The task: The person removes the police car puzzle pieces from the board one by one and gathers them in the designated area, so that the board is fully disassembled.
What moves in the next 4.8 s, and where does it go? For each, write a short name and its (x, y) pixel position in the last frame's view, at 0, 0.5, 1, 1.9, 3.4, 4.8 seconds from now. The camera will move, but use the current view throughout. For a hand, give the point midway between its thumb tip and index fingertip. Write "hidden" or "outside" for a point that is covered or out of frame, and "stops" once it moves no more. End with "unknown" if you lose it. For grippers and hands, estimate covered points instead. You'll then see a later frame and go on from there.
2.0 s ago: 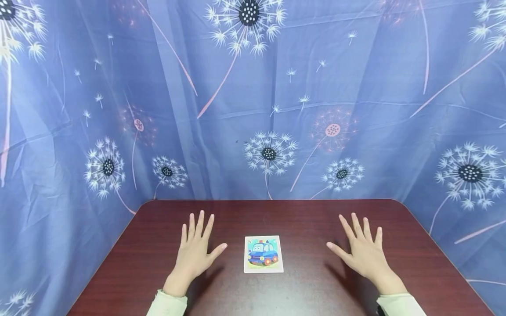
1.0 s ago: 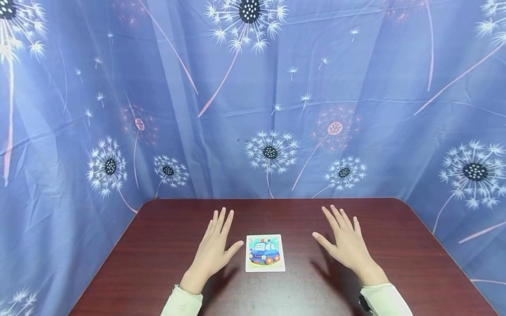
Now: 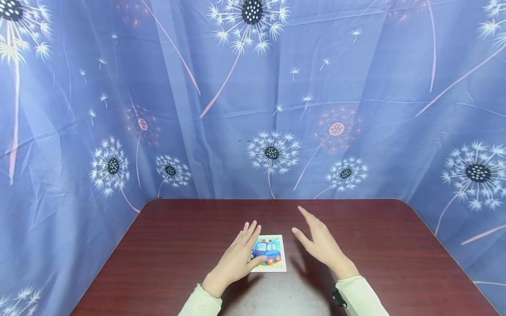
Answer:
right hand: (299, 218) (287, 226) (281, 232) (279, 233) (258, 239) (258, 241)

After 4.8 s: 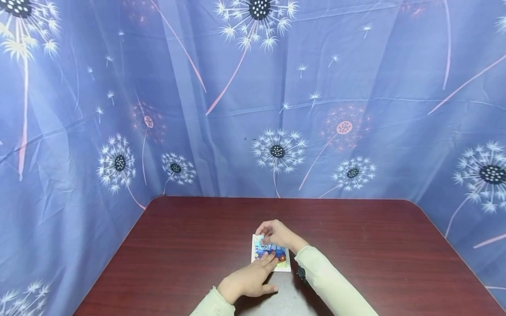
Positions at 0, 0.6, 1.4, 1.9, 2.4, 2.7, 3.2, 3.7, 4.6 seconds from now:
light blue corner puzzle piece: (261, 241) (272, 228) (301, 227) (298, 232) stops
right hand: (262, 240) (275, 227) (304, 225) (302, 230) (302, 231) (302, 231) (302, 229) (287, 226) (270, 240)

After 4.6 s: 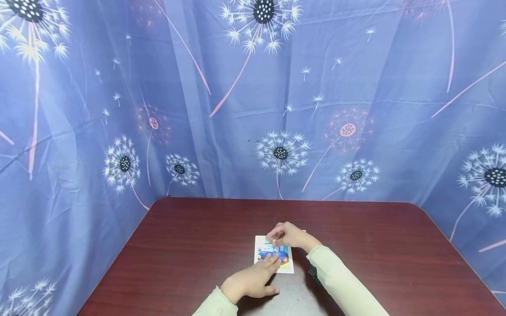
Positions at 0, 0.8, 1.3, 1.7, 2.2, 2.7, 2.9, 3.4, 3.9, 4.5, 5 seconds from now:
puzzle piece with police siren: (272, 242) (273, 241) (272, 240) (276, 236) (287, 232) (303, 228) (310, 230) (318, 234) stops
right hand: (273, 242) (273, 243) (275, 241) (278, 235) (291, 229) (308, 226) (313, 226) (321, 231) (321, 232) (322, 232) (316, 225)

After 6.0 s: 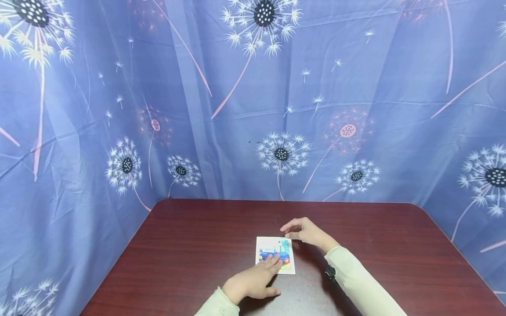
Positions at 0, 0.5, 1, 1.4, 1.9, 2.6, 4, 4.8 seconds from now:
turquoise corner puzzle piece: (285, 244) (284, 245) (284, 245) (285, 244) (284, 243) (283, 241) (317, 228) (335, 231)
right hand: (286, 233) (283, 243) (284, 248) (284, 248) (285, 244) (285, 241) (318, 225) (336, 230)

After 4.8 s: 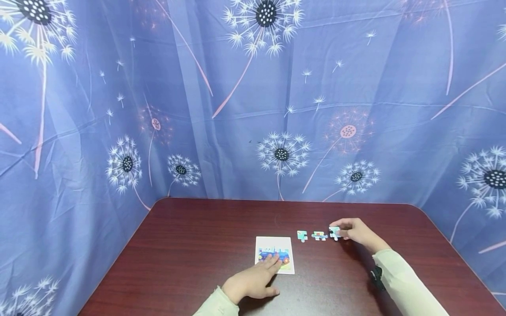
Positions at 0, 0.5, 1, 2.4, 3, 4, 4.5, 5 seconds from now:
right hand: (336, 230) (337, 234) (339, 234) (326, 225) (295, 229) (267, 248) (267, 252) (266, 253)

